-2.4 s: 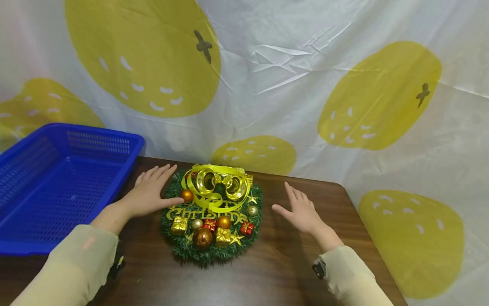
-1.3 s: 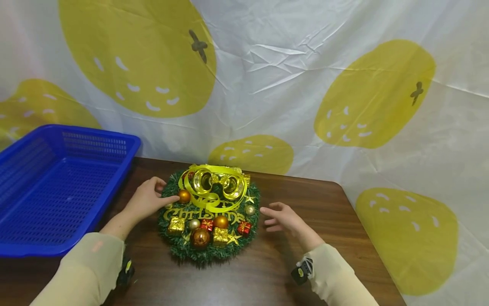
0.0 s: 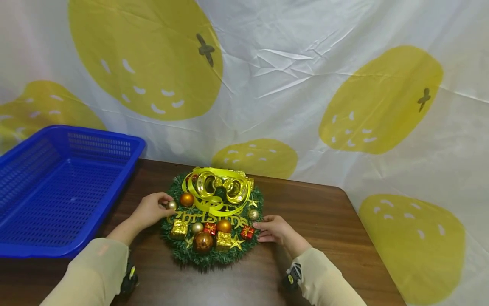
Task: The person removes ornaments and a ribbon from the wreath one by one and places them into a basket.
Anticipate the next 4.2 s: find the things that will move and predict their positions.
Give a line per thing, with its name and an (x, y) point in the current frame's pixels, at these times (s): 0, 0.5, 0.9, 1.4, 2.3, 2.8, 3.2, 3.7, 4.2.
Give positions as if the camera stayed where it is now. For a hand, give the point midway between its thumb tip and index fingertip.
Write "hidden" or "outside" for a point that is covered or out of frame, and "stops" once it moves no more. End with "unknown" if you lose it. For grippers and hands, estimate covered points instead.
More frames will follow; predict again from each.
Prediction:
small gold ball ornament: (172, 206) (172, 202) (172, 198) (171, 193) (172, 182) (169, 169) (161, 157) (139, 145) (117, 142)
left hand: (182, 204) (182, 201) (181, 196) (180, 191) (181, 181) (178, 167) (171, 156) (152, 145) (130, 141)

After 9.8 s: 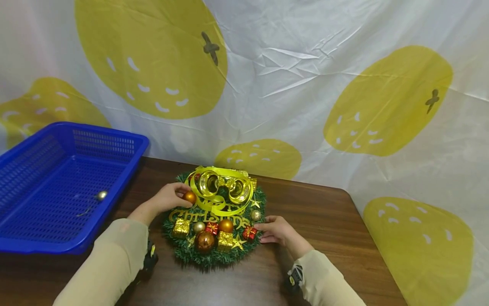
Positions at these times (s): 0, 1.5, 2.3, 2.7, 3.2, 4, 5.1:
orange ball ornament: (189, 197) (185, 186) (179, 176) (172, 169) (159, 161) (126, 148) (96, 162)
left hand: (199, 195) (196, 184) (189, 175) (183, 167) (171, 160) (139, 148) (111, 162)

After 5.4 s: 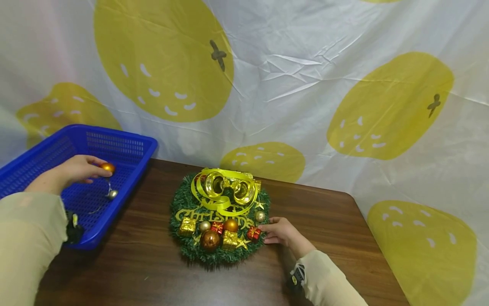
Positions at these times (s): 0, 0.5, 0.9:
orange ball ornament: (107, 168) (99, 214) hidden
left hand: (119, 169) (133, 158) unknown

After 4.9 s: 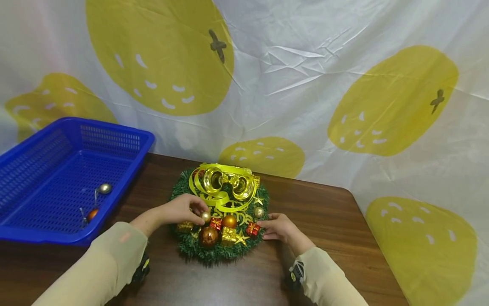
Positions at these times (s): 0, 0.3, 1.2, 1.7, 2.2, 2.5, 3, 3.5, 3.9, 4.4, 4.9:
small gold ball ornament: (206, 218) (207, 212) (204, 200) (199, 192) (188, 178) (179, 170) (162, 163) (140, 154) (128, 153) (114, 155) (77, 190)
left hand: (213, 215) (213, 211) (210, 199) (206, 191) (196, 178) (187, 169) (173, 162) (153, 154) (142, 153) (127, 154) (122, 160)

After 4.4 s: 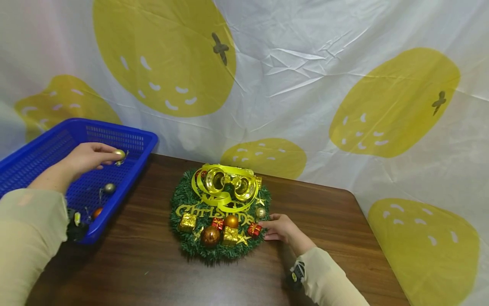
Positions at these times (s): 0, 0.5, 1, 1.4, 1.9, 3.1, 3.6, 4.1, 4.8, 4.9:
small gold ball ornament: (119, 155) (83, 189) stops
left hand: (131, 154) (126, 160) (141, 154) (174, 156) (197, 163) (222, 201) (221, 211) (222, 223) (217, 233) (217, 233)

